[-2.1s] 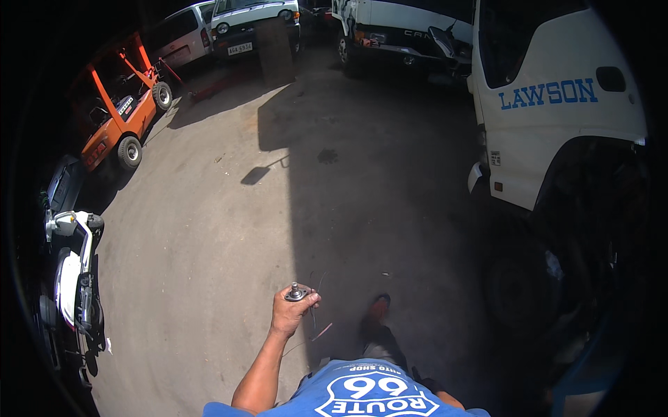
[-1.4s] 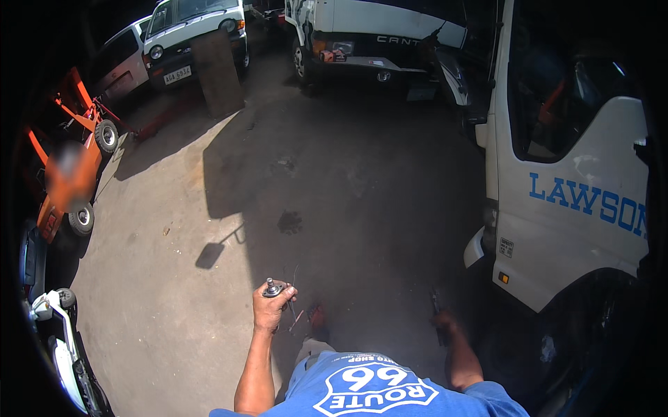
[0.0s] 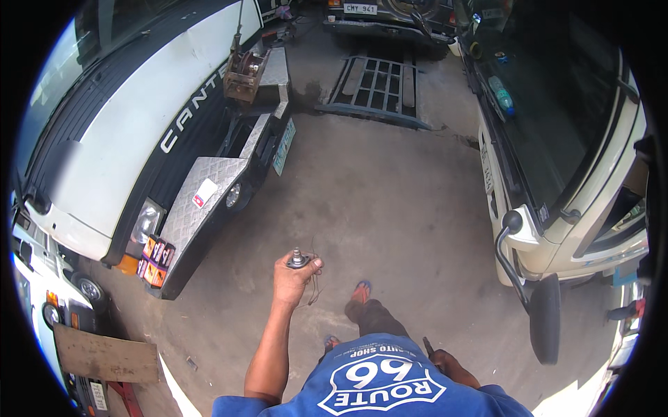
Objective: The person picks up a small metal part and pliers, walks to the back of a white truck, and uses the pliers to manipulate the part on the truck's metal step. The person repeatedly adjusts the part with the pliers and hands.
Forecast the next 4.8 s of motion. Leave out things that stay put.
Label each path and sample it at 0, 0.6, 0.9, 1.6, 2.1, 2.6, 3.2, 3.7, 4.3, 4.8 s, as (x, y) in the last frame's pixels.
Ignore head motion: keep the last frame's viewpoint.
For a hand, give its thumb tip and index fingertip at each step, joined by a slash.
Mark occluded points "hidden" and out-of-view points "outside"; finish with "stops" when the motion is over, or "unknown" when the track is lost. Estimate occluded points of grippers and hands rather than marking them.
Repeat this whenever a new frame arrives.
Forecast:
dark metal pliers: (430, 350) (412, 209) (401, 178) (405, 110) (358, 60) (317, 61) (303, 53) (290, 46) (271, 51) (256, 55)
small metal headlight bulb: (297, 260) (302, 110) (304, 66) (273, 58) (269, 73) (276, 78) (271, 75) stops
thin black wire: (315, 286) (310, 138) (309, 92) hidden hidden (269, 85) (269, 80) (272, 76) (255, 66) (255, 54)
thin black wire: (312, 297) (308, 146) (309, 96) hidden hidden (269, 92) (267, 90) (267, 87) hidden hidden
left hand: (320, 261)/(314, 259) (316, 127)/(313, 128) (315, 82)/(312, 84) (276, 70)/(274, 71) (274, 82)/(270, 81) (281, 86)/(276, 86) (277, 82)/(272, 83) (272, 78)/(268, 79) (256, 68)/(253, 66) (257, 54)/(254, 54)
right hand: (423, 360)/(429, 363) (408, 214)/(413, 216) (397, 182)/(401, 185) (403, 114)/(403, 115) (357, 61)/(361, 63) (321, 60)/(322, 61) (306, 53)/(307, 56) (295, 43)/(292, 48) (279, 45)/(276, 54) (267, 47)/(261, 58)

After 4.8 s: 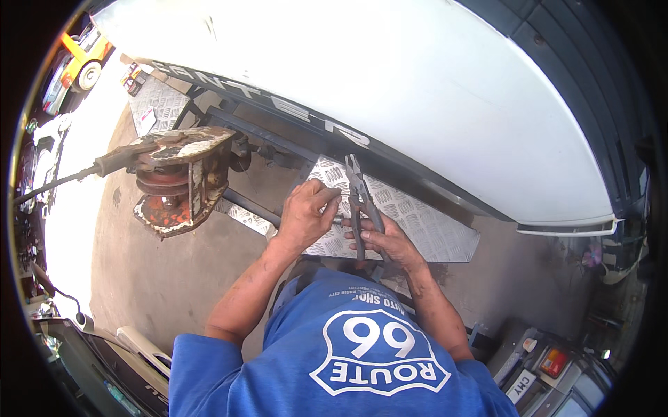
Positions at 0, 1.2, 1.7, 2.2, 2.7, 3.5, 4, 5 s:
dark metal pliers: (359, 198) (322, 190) (321, 193) (321, 191) (336, 190) (367, 210) (381, 233) (460, 227)
thin black wire: (340, 196) (318, 201) (320, 202) (321, 202) (334, 202) (350, 201) (333, 214) (296, 241)
left hand: (336, 201)/(337, 192) (321, 202)/(321, 197) (321, 205)/(324, 200) (324, 203)/(325, 201) (331, 204)/(332, 197) (324, 212)/(332, 189) (346, 262)/(346, 252) (292, 244)/(297, 248)
right hand: (364, 233)/(357, 207) (339, 226)/(341, 184) (338, 229)/(341, 187) (338, 229)/(343, 185) (343, 227)/(353, 186) (357, 242)/(367, 215) (368, 260)/(365, 224) (459, 223)/(459, 195)

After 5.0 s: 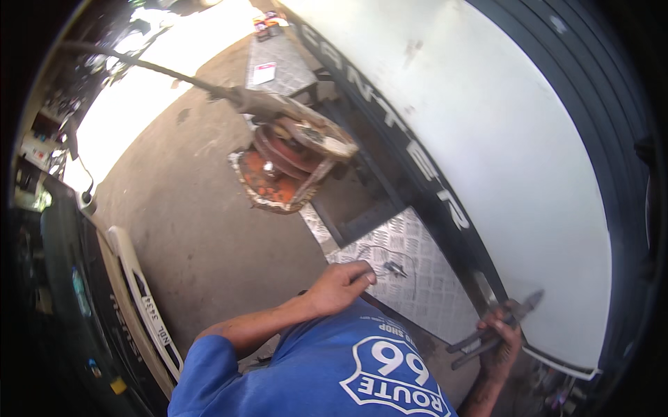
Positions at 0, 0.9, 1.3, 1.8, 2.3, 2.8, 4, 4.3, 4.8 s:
dark metal pliers: (499, 327) (458, 290) (454, 289) (448, 286) (448, 284) (446, 338) (463, 323) (468, 332) (466, 338)
thin black wire: (374, 276) (457, 299) (458, 299) (455, 302) (453, 301) (441, 331) (457, 321) (467, 321) (464, 324)
left hand: (371, 278)/(369, 282) (430, 295)/(429, 292) (435, 296)/(433, 294) (436, 298)/(436, 294) (434, 299)/(433, 296) (388, 327)/(385, 326) (410, 289)/(417, 286) (405, 279)/(410, 279) (401, 279)/(404, 280)
right hand: (502, 325)/(510, 303) (443, 324)/(437, 293) (436, 324)/(435, 293) (430, 310)/(430, 298) (432, 303)/(434, 298) (446, 350)/(451, 343) (456, 322)/(454, 328) (465, 326)/(458, 330) (466, 329)/(463, 331)

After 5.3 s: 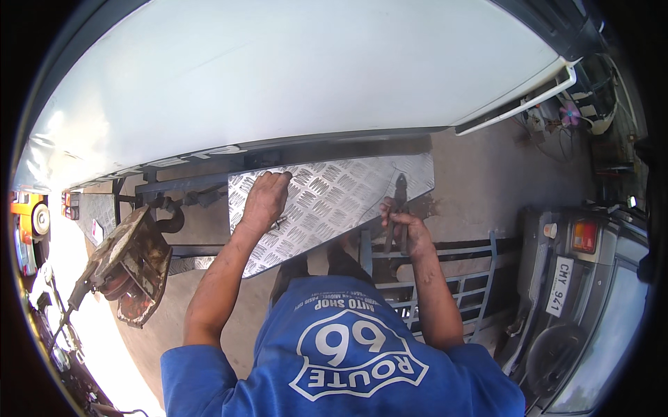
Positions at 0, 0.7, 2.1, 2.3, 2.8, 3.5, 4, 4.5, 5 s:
dark metal pliers: (399, 206) (296, 210) (301, 218) (301, 220) (296, 217) (297, 219) (294, 222) (305, 201) (300, 210)
thin black wire: (289, 177) (270, 228) (286, 234) (286, 236) (283, 237) (283, 241) (284, 245) (285, 262) (254, 252)
left hand: (284, 189)/(289, 179) (274, 233)/(269, 228) (287, 240)/(284, 234) (288, 241)/(285, 232) (286, 243)/(282, 229) (287, 244)/(284, 233) (288, 244)/(283, 234) (290, 259)/(296, 267) (266, 242)/(276, 222)
right hand: (393, 215)/(386, 200) (300, 242)/(288, 217) (308, 259)/(305, 201) (306, 258)/(307, 201) (301, 254)/(310, 195) (300, 259)/(311, 197) (292, 259)/(290, 253) (297, 230)/(305, 227) (292, 236)/(293, 221)

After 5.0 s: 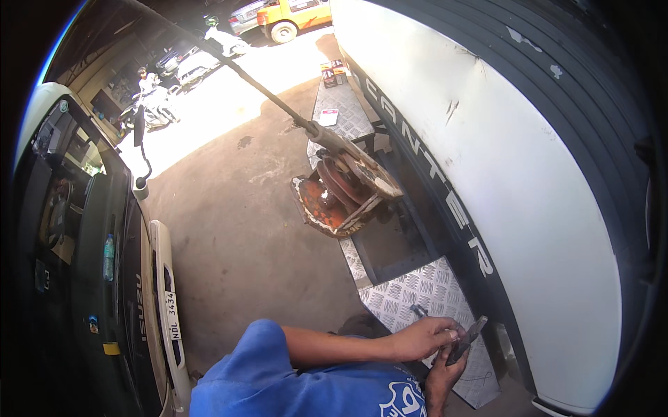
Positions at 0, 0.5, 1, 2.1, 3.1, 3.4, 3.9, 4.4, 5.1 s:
dark metal pliers: (466, 341) (470, 340) (447, 386) (470, 383) (453, 372) (447, 368) stops
thin black wire: (456, 338) (453, 341) (430, 374) (420, 347) (437, 320) (420, 321) (403, 298) (422, 306) (441, 311)
left hand: (454, 338)/(462, 334) (439, 349)/(446, 343) (425, 373)/(429, 374) (411, 344)/(403, 353) (425, 326)/(429, 318) (412, 326)/(416, 322) (396, 296)/(394, 295) (408, 303)/(408, 297) (401, 297)/(407, 289)
right hand: (444, 344)/(452, 338) (450, 347)/(461, 335) (433, 379)/(444, 366) (459, 392)/(465, 387) (437, 327)/(440, 317) (415, 329)/(420, 311) (395, 324)/(403, 307) (439, 311)/(438, 312) (458, 325)/(461, 323)

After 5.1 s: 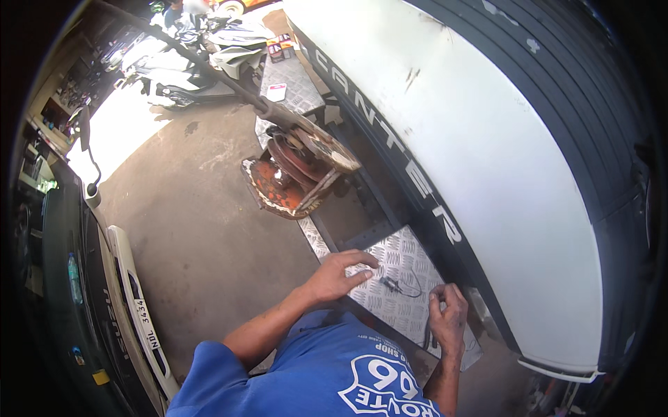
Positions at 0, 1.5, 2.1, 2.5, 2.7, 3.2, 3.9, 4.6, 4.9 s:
left hand: (371, 274)/(376, 265) (338, 312)/(331, 300) (229, 140)/(220, 124) (219, 260)/(218, 268) (164, 254)/(151, 258) (257, 346)/(256, 348) (230, 284)/(230, 278) (216, 284)/(218, 288) (191, 239)/(193, 243)
right hand: (434, 295)/(436, 293) (345, 296)/(345, 295) (295, 274)/(296, 277) (261, 270)/(265, 270) (260, 258)/(265, 256) (275, 277)/(280, 275) (252, 258)/(257, 257) (253, 216)/(256, 219) (216, 186)/(219, 187)

